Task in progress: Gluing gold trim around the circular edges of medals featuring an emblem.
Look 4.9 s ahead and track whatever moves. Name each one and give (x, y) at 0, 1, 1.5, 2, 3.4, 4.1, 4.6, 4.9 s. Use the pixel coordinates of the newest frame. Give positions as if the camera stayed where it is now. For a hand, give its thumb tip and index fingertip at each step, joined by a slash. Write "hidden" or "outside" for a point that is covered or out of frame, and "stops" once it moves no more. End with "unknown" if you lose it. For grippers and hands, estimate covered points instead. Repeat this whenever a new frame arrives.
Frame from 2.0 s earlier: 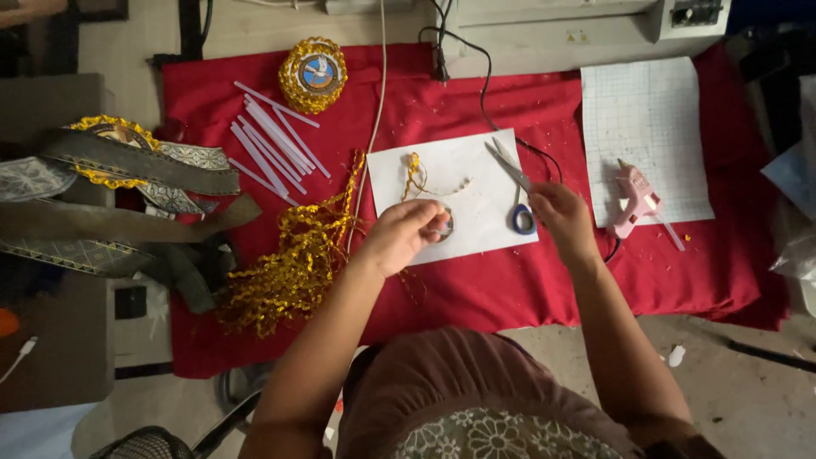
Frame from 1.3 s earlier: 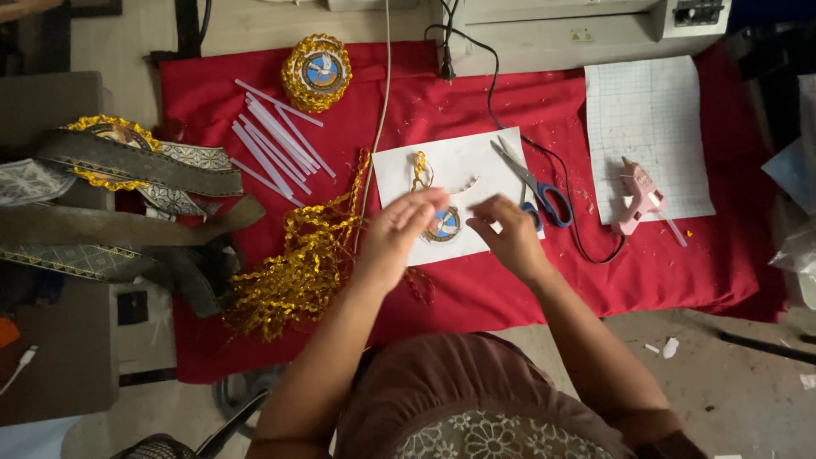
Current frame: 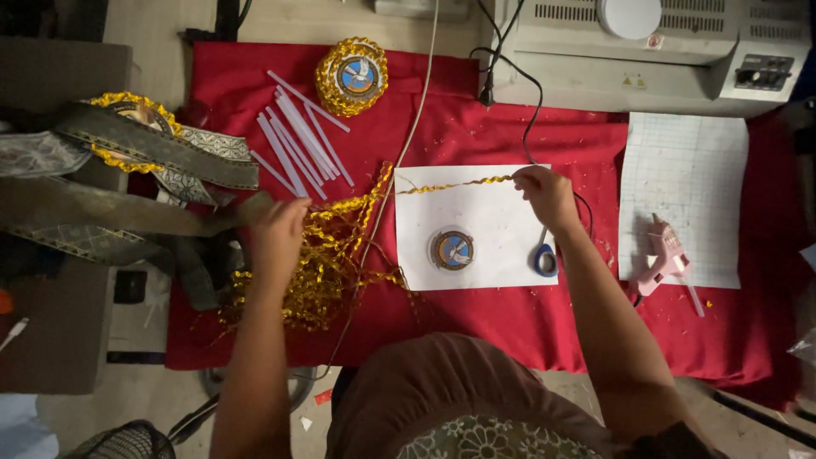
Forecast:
pink hot glue gun: (667, 255) (667, 255) (665, 255) (662, 253) (475, 211) (455, 210) stops
gold trim strand: (469, 182) (444, 197) (453, 271) (477, 277) (436, 264) (432, 269) stops
left hand: (301, 211)/(303, 202) (433, 199)/(431, 198) (426, 270)/(422, 263) (445, 281)/(441, 278) (443, 269)/(433, 264) stops
right hand: (520, 178)/(517, 175) (494, 196)/(495, 197) (655, 259)/(673, 271) (648, 259)/(651, 270) (479, 228)/(483, 221) (462, 224)/(472, 221) stops

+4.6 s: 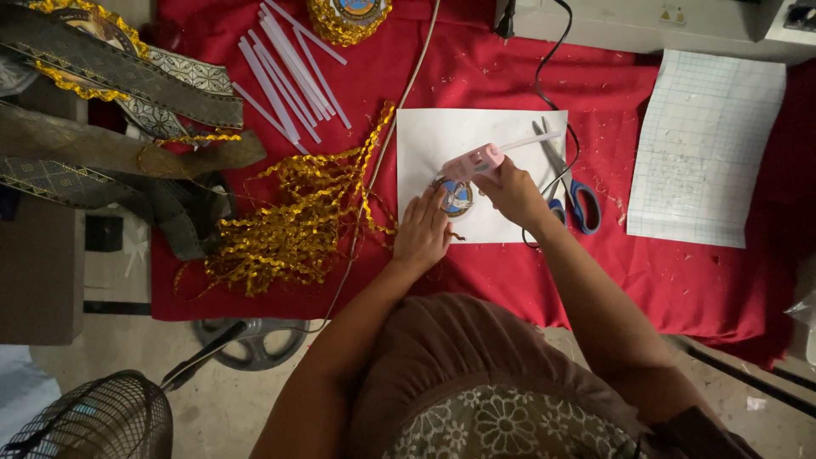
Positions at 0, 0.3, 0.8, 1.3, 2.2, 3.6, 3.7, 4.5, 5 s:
pink hot glue gun: (476, 163) (478, 161) (482, 161) (476, 165) (681, 202) stops
gold trim strand: (454, 236) (454, 235) (455, 236) (455, 236) (438, 206) (410, 222) stops
left hand: (449, 223)/(440, 214) (448, 223)/(440, 215) (448, 223)/(441, 211) (448, 222)/(442, 207) (432, 210)/(433, 193) (431, 179)/(430, 175) stops
right hand: (476, 178)/(485, 171) (479, 176)/(491, 171) (482, 175)/(493, 171) (476, 180)/(497, 167) (680, 223)/(676, 240) (455, 203)/(449, 178) stops

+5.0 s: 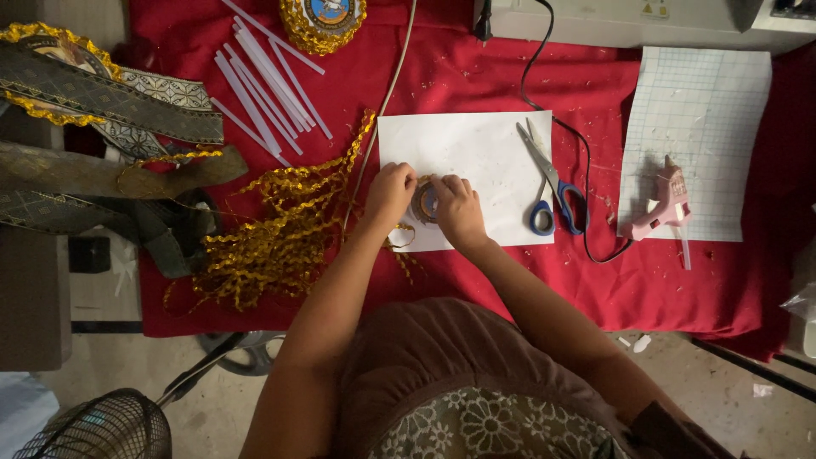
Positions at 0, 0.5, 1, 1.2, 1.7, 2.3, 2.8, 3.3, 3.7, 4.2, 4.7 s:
round medal with blue dove emblem: (430, 201) (431, 201) (428, 201) (432, 201) (430, 201) (437, 198) (437, 198) (437, 198) (435, 197) (445, 190) (445, 190)
gold trim strand: (402, 226) (404, 224) (408, 224) (410, 226) (418, 182) (423, 177) (423, 177) (426, 177) (425, 175) (407, 181) (422, 181)
left hand: (413, 182)/(410, 180) (413, 182)/(409, 178) (411, 187)/(411, 178) (409, 194)/(411, 182) (411, 195)/(411, 181) (408, 196)/(413, 180) (408, 198)/(414, 177) (419, 209)/(424, 186) (417, 196)/(420, 176) (411, 187)/(398, 172) (421, 188)/(412, 186)
right hand: (442, 201)/(433, 177) (438, 204)/(423, 178) (439, 206)/(424, 179) (450, 189)/(442, 170) (438, 199)/(432, 193) (452, 173)/(454, 172) (477, 163)/(474, 161) (449, 182)/(442, 175) (448, 182)/(442, 173) (473, 168)/(479, 161) (477, 200)/(472, 206)

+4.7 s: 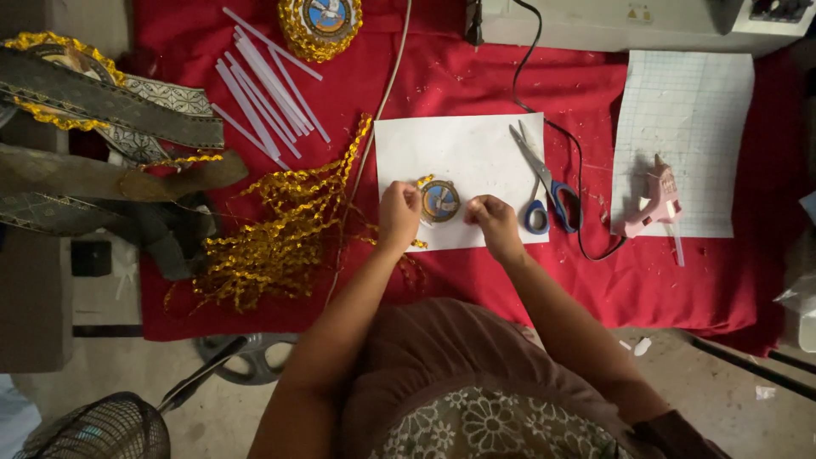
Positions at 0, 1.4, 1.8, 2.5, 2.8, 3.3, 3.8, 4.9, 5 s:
pink hot glue gun: (662, 198) (662, 198) (673, 196) (699, 161) (552, 186) (470, 187) (522, 175) (504, 208) (490, 211)
gold trim strand: (420, 185) (416, 193) (426, 191) (426, 194) (428, 189) (419, 226) (422, 198) (419, 248) (421, 242)
left hand: (418, 193)/(410, 191) (410, 202)/(411, 191) (420, 202)/(419, 194) (428, 202)/(425, 197) (429, 197)/(428, 192) (422, 192)/(423, 183) (420, 200)/(417, 195) (426, 204)/(423, 198) (426, 204)/(424, 197)
right hand: (473, 203)/(468, 209) (634, 210)/(628, 225) (648, 207)/(656, 220) (671, 174)/(678, 168) (551, 206)/(543, 201) (474, 204)/(477, 211) (527, 189)/(507, 188) (509, 224)/(502, 223) (494, 229)/(489, 231)

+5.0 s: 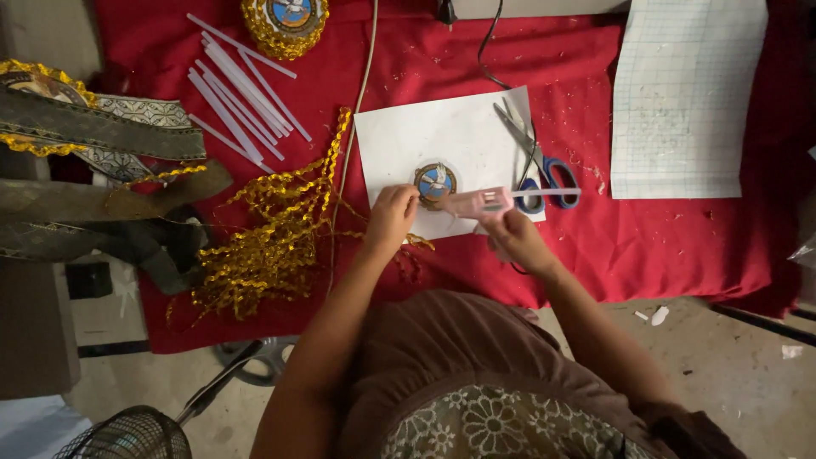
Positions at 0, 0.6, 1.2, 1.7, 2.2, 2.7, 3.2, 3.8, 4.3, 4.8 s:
pink hot glue gun: (481, 204) (457, 198) (454, 197) (458, 199) (461, 201) (465, 202) (468, 203) (473, 203) (468, 208) (461, 213)
right hand: (489, 219)/(485, 222) (462, 212)/(467, 219) (459, 211)/(468, 218) (463, 214)/(474, 221) (466, 214)/(477, 224) (470, 214)/(482, 226) (474, 215)/(484, 225) (478, 215)/(488, 225) (472, 224)/(486, 216) (465, 232)/(484, 224)

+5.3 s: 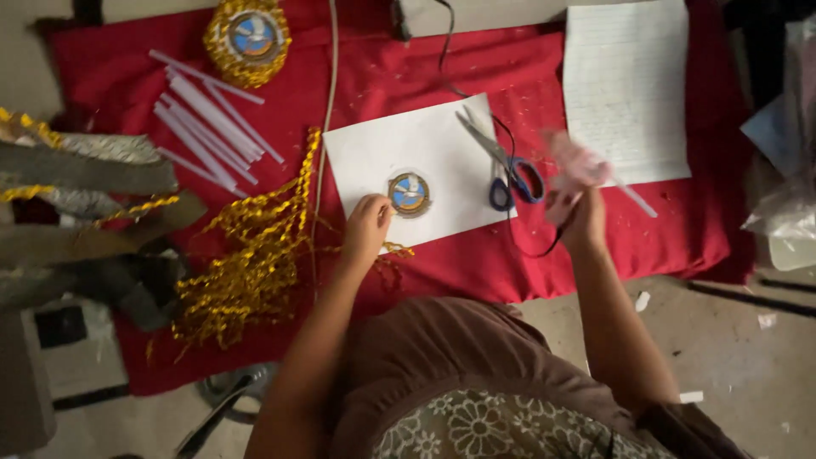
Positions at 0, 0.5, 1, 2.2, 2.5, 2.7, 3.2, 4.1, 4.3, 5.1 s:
round medal with blue dove emblem: (409, 194) (409, 194) (409, 194) (421, 186) (422, 191) (421, 191) (411, 186) (403, 177) stops
pink hot glue gun: (578, 166) (603, 149) (616, 140) stops
gold trim strand: (394, 246) (393, 230) (400, 214) (412, 217) (410, 216) (409, 214) (407, 210) (406, 207) stops
left hand: (389, 208)/(386, 200) (398, 212)/(392, 201) (397, 223)/(391, 214) (407, 178)/(401, 164) (424, 170)/(439, 164) (423, 176)/(440, 175) (420, 165)/(424, 161) (386, 220)/(390, 204) stops
right hand: (581, 176)/(561, 173) (610, 160)/(602, 172) (416, 208)/(409, 216) (419, 227)/(421, 220) (419, 231)/(421, 223) (419, 231)/(422, 223) (421, 224)/(423, 218) (418, 212)/(420, 205) (416, 211)/(420, 206) (416, 202)/(423, 202)

